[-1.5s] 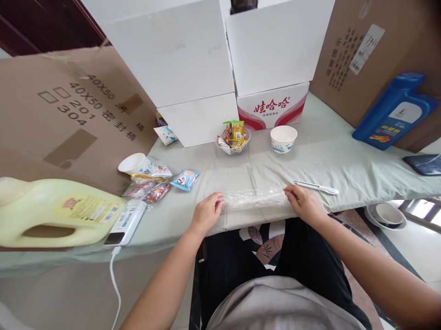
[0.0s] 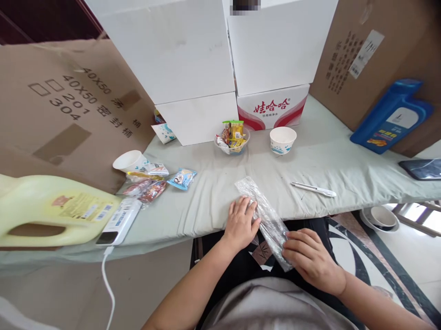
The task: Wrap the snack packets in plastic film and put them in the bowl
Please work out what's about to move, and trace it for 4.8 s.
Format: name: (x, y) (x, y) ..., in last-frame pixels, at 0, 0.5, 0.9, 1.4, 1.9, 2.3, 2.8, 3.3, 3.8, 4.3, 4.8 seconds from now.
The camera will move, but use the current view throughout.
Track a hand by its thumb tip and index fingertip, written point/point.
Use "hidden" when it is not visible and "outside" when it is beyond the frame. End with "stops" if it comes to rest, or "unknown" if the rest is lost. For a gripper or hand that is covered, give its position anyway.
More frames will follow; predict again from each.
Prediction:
clear plastic film sheet: (265, 221) (253, 199) (252, 197) (253, 195) (255, 196) (255, 202) (249, 193) (253, 190) (246, 192) (275, 130) hidden
left hand: (259, 218)/(258, 203) (244, 215)/(255, 207) (234, 207)/(243, 203) (245, 192)/(248, 192) (246, 193)/(252, 189) (251, 199)/(254, 194) (242, 196)/(246, 178) (247, 194)/(247, 192) (235, 192)/(241, 184) (238, 192)/(243, 187) (240, 192)/(244, 187)
right hand: (292, 254)/(282, 254) (253, 185)/(248, 183) (246, 185)/(244, 180) (257, 173)/(254, 170) (262, 226)/(257, 207) (258, 222)/(254, 221) (248, 186)/(249, 187) (258, 176)/(258, 177) (248, 195)/(245, 190) (275, 131)/(274, 130) unknown

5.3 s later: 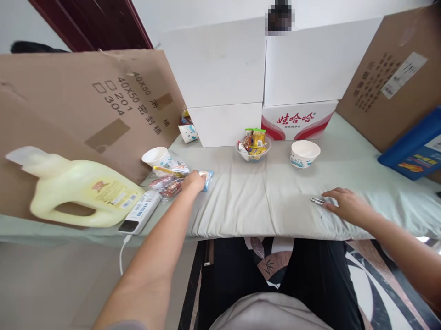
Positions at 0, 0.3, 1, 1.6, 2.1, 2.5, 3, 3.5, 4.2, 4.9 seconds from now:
blue snack packet: (205, 179) (257, 193) (260, 197) (256, 201) (279, 202) (271, 206) (262, 206) (261, 203) (257, 209) (234, 186)
clear plastic film sheet: (205, 180) (256, 191) (260, 196) (256, 200) (282, 202) (273, 205) (263, 204) (258, 200) (259, 216) (256, 216)
white utility knife: (328, 204) (328, 208) (294, 194) (316, 196) stops
left hand: (205, 175)/(201, 171) (260, 204)/(263, 195) (268, 223)/(273, 223) (253, 208)/(249, 197) (260, 211)/(257, 204) (253, 200)/(255, 199) (246, 217)/(251, 215) (254, 201)/(255, 195) (240, 235)/(229, 242) (237, 190)/(233, 179)
right hand: (323, 202)/(320, 197) (326, 208)/(321, 202) (291, 195)/(282, 190) (260, 196)/(258, 191) (297, 205)/(293, 199) (293, 206)/(289, 204) (294, 216)/(288, 209) (274, 205)/(273, 192) (285, 227)/(289, 228) (269, 212)/(272, 195)

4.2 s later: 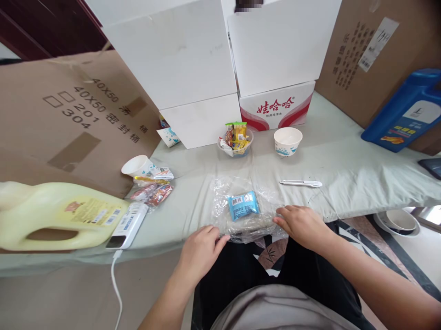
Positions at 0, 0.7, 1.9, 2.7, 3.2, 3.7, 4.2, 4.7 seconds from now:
blue snack packet: (243, 204) (218, 184) (233, 145) stops
clear plastic film sheet: (246, 211) (245, 211) (244, 213) (251, 215) (250, 217) (248, 211) (250, 209) (255, 208)
left hand: (228, 234)/(218, 242) (221, 189)/(216, 178) (225, 192)/(224, 185) (213, 229)/(220, 223) (209, 249)/(216, 248) (212, 206)/(210, 203) (217, 199)/(215, 201) (236, 201)/(235, 200)
right hand: (273, 218)/(278, 219) (258, 205)/(259, 188) (259, 204)/(260, 188) (303, 221)/(288, 206) (290, 238)/(282, 240) (285, 199)/(285, 189) stops

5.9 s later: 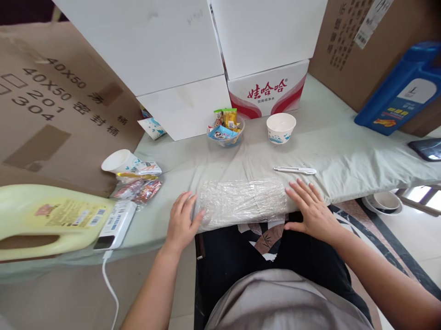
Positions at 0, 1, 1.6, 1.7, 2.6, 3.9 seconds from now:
clear plastic film sheet: (243, 203) (245, 198) (245, 198) (246, 199) (255, 199) (258, 196)
left hand: (205, 211)/(201, 196) (209, 195)/(208, 188) (243, 215)/(237, 192) (239, 215)/(234, 193) (257, 233)/(265, 218) (247, 196)/(254, 187)
right hand: (283, 222)/(284, 190) (282, 188)/(282, 183) (258, 219)/(254, 194) (271, 214)/(263, 194) (257, 200)/(250, 194) (269, 204)/(265, 191)

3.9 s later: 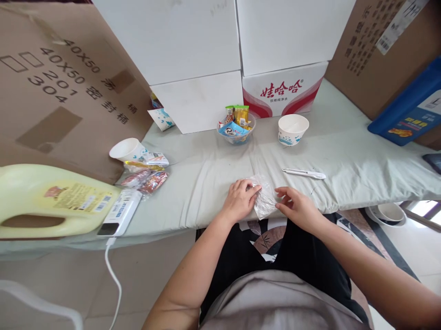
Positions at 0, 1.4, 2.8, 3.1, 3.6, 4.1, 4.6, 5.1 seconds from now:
white snack packet: (156, 159) (156, 159) (156, 159) (156, 159) (174, 151) (260, 187) (258, 187) (265, 188)
white utility knife: (305, 173) (305, 173) (305, 173) (305, 173) (304, 174) (306, 174) (273, 195) (329, 184)
left hand: (254, 195)/(261, 187) (258, 197)/(254, 189) (259, 200)/(257, 186) (207, 179)/(208, 169) (178, 152)/(182, 151) (244, 178)/(241, 172) (241, 176)/(241, 173) (251, 180)/(252, 183)
right hand: (276, 205)/(273, 192) (266, 179)/(268, 177) unknown

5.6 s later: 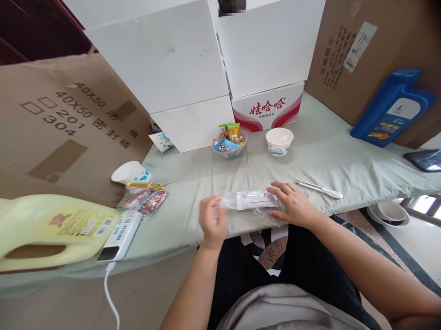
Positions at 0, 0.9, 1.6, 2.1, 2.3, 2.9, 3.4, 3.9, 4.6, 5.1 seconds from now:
white snack packet: (254, 199) (259, 197) (198, 117) (230, 129) (234, 133) stops
left hand: (221, 204)/(221, 197) (260, 211)/(254, 196) (197, 123)/(191, 116) (228, 139)/(227, 134) (228, 141)/(229, 138) (249, 182)/(250, 176) (231, 216)/(235, 198) (222, 221)/(222, 220) (218, 191)/(215, 185) (248, 206)/(246, 188)
right hand: (270, 211)/(265, 190) (263, 198)/(262, 183) (263, 199)/(263, 186) (264, 197)/(263, 187) (264, 196)/(263, 187) (263, 201)/(262, 187) (264, 199)/(263, 187) (294, 227)/(284, 219) (286, 189)/(285, 181) (259, 210)/(257, 188)

